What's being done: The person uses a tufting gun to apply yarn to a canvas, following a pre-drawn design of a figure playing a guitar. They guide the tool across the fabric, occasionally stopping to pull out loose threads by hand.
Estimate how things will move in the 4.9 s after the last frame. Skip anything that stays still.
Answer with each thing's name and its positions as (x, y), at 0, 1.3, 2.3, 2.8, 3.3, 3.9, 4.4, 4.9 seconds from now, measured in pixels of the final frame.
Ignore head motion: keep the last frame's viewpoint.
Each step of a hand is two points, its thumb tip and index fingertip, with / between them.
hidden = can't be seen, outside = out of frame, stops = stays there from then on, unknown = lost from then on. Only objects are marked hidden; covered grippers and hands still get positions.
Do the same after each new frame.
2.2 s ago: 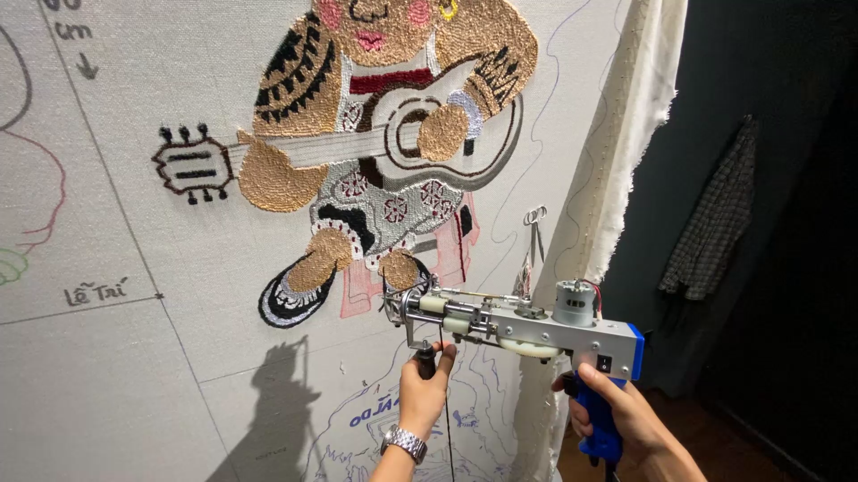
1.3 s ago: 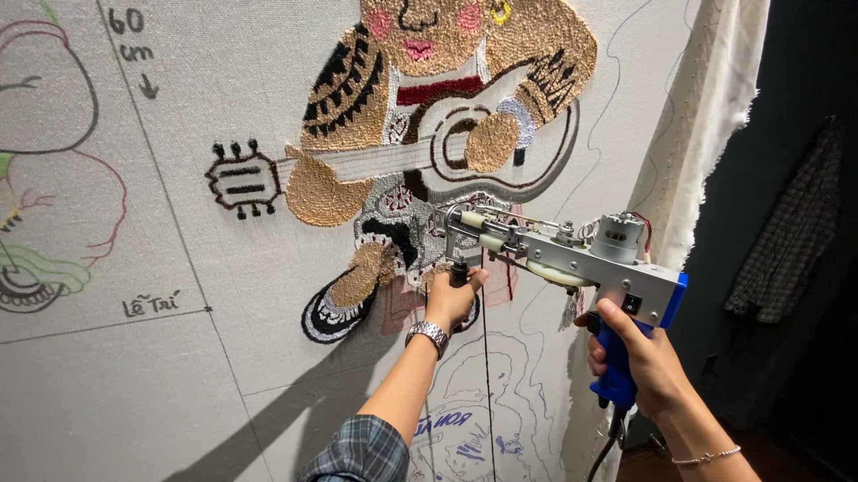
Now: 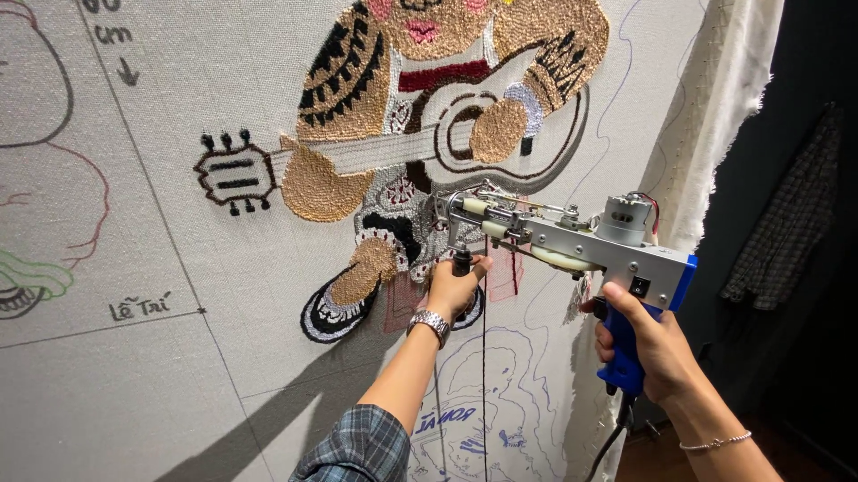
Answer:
silver and blue tufting gun: (597, 253) (591, 246) (565, 245) (537, 255) (551, 255) stops
left hand: (490, 263)/(485, 262) (487, 259)/(478, 261) (474, 253)/(471, 258) (458, 255)/(453, 263) (448, 250)/(438, 264) (448, 245)/(439, 263) (450, 240)/(449, 255) (452, 239)/(445, 254)
right hand: (608, 288)/(590, 314) (605, 281)/(586, 305) (574, 278)/(562, 301) (531, 293)/(534, 304) (537, 285)/(527, 302) (535, 284)/(526, 304) (536, 283)/(530, 306) (539, 283)/(535, 308)

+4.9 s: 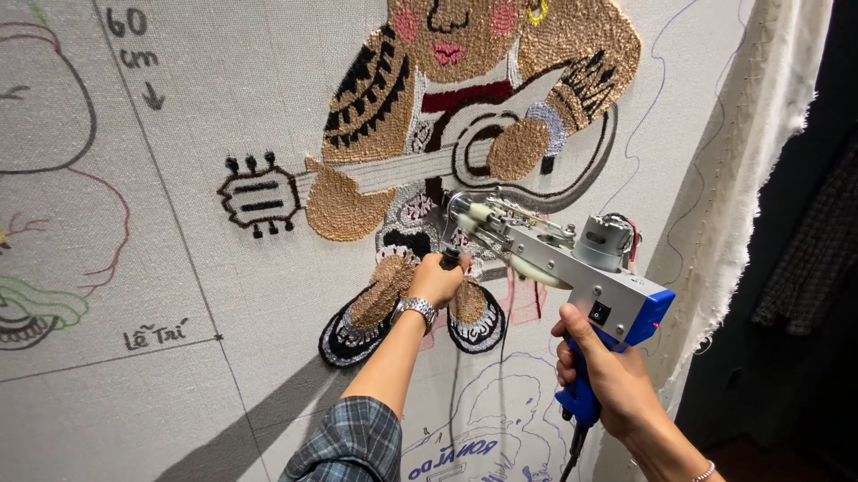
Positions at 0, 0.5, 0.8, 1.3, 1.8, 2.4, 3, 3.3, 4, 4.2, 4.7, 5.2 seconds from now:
silver and blue tufting gun: (582, 277) (601, 283) (638, 304) (640, 303) (631, 300) (593, 285) (578, 280) (584, 282) (589, 276) (589, 275) (633, 298) (663, 338)
left hand: (471, 257)/(462, 271) (496, 265)/(493, 262) (521, 281)/(528, 283) (528, 283)/(523, 283) (524, 286)/(513, 283) (495, 273)/(492, 275) (480, 266)/(479, 270) (484, 265)/(483, 270) (488, 257)/(488, 260) (486, 256)/(485, 257) (522, 283)/(526, 278) (534, 324)/(524, 316)
right hand: (566, 311)/(560, 336) (594, 316)/(571, 333) (640, 347)/(621, 365) (645, 346)/(621, 363) (635, 341)/(617, 364) (585, 323)/(569, 338) (565, 317)/(556, 340) (570, 317)/(564, 344) (577, 311)/(567, 336) (578, 309)/(566, 335) (638, 340)/(616, 350) (683, 380)/(638, 375)

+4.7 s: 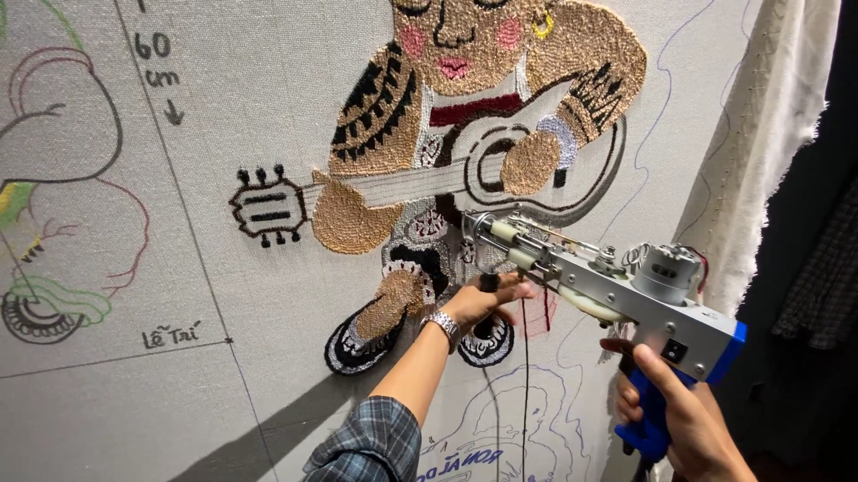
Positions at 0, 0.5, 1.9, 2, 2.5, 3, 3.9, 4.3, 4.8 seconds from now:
silver and blue tufting gun: (635, 305) (669, 347) (653, 347) (652, 349) (655, 352) (645, 354) (671, 359) (677, 366) (673, 372)
left hand: (524, 288)/(530, 284) (537, 330)/(528, 322) (461, 252)/(452, 255) (468, 256)/(453, 258) (456, 235)/(457, 197) (477, 272)/(473, 216) (559, 349)/(539, 322) (557, 363)/(549, 361) (555, 389)/(542, 393)
right hand: (639, 347)/(618, 357) (690, 389)/(645, 384) (668, 391)/(623, 385) (668, 391)/(624, 384) (667, 394)/(623, 388) (657, 399)/(612, 390) (686, 402)/(630, 396) (709, 414)/(646, 403) (703, 417)/(646, 416)

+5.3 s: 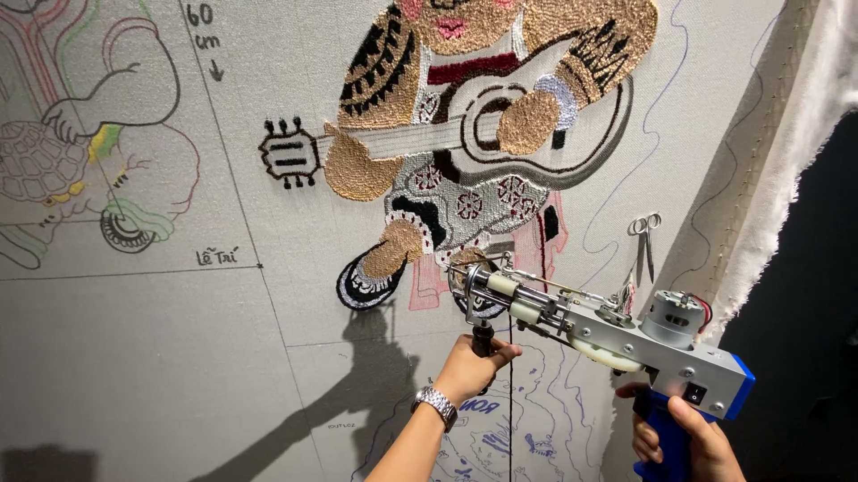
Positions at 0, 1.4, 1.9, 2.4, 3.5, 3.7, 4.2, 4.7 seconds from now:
silver and blue tufting gun: (646, 349) (613, 261) (595, 248) (567, 246) (570, 244) (570, 246) (570, 241) (578, 241)
left hand: (518, 351)/(513, 357) (514, 268)/(499, 262) (509, 258)/(496, 253) (501, 248)/(494, 246) (497, 237)/(493, 237) (495, 240)/(493, 238) (500, 239)/(496, 238) (498, 239)/(504, 226)
right hand: (675, 399)/(625, 394) (610, 298)/(587, 315) (577, 280)/(565, 299) (541, 279)/(543, 288) (537, 272)/(540, 291) (540, 273)/(540, 293) (539, 273)/(539, 293) (550, 273)/(542, 282)

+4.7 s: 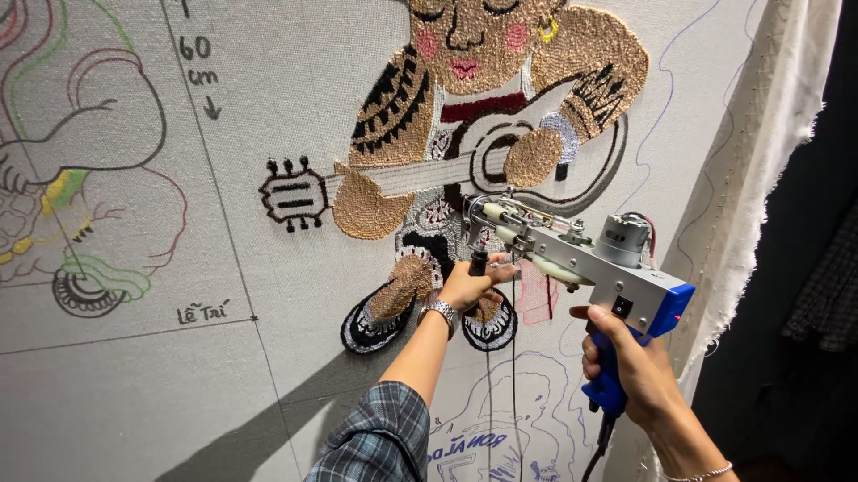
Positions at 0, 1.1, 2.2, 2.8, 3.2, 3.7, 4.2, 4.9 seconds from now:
silver and blue tufting gun: (599, 272) (635, 303) (589, 284) (596, 280) (601, 280) (603, 282) (604, 276) (645, 286)
left hand: (509, 270)/(507, 254) (534, 305)/(526, 309) (506, 276)/(502, 278) (508, 270)/(505, 272) (511, 267)/(508, 268) (510, 269)/(507, 269) (516, 272)/(511, 264) (537, 278)/(539, 274)
right hand: (593, 311)/(574, 317) (648, 346)/(620, 351) (581, 320)/(575, 325) (589, 315)/(577, 333) (592, 314)/(581, 334) (594, 320)/(580, 339) (601, 317)/(585, 337) (660, 330)/(628, 340)

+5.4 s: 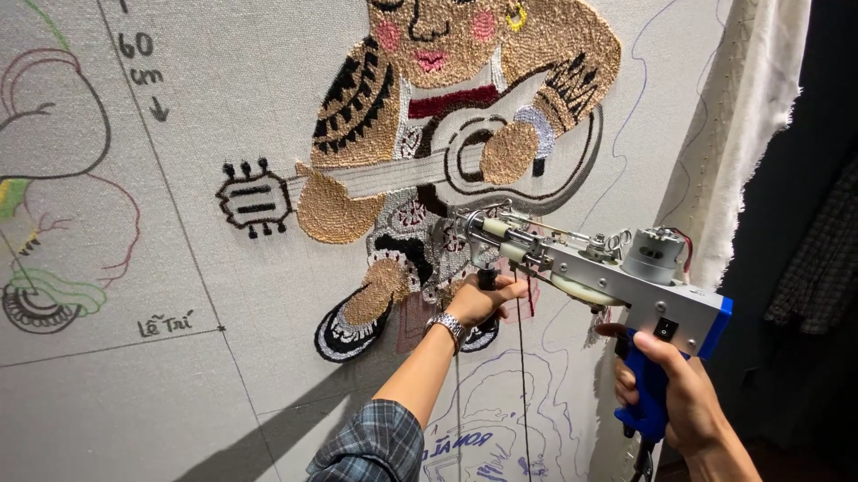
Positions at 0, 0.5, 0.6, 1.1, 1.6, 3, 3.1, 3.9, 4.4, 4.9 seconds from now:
silver and blue tufting gun: (629, 289) (611, 283) (608, 279) (567, 275) (568, 276) (615, 284) (627, 289) (617, 291) (621, 290) (583, 279)
left hand: (522, 288)/(519, 289) (516, 287)/(516, 284) (514, 285)/(514, 282) (491, 271)/(490, 272) (488, 270)/(487, 263) (511, 275)/(512, 272) (518, 278)/(522, 278) (522, 294)/(516, 294) (523, 294)/(519, 291) (499, 275)/(497, 269)
right hand: (641, 334)/(603, 334) (623, 326)/(600, 343) (618, 320)/(592, 332) (561, 315)/(557, 321) (562, 316)/(557, 333) (627, 330)/(592, 336) (637, 338)/(606, 346) (627, 335)/(600, 348) (631, 336)/(610, 355) (580, 320)/(561, 325)

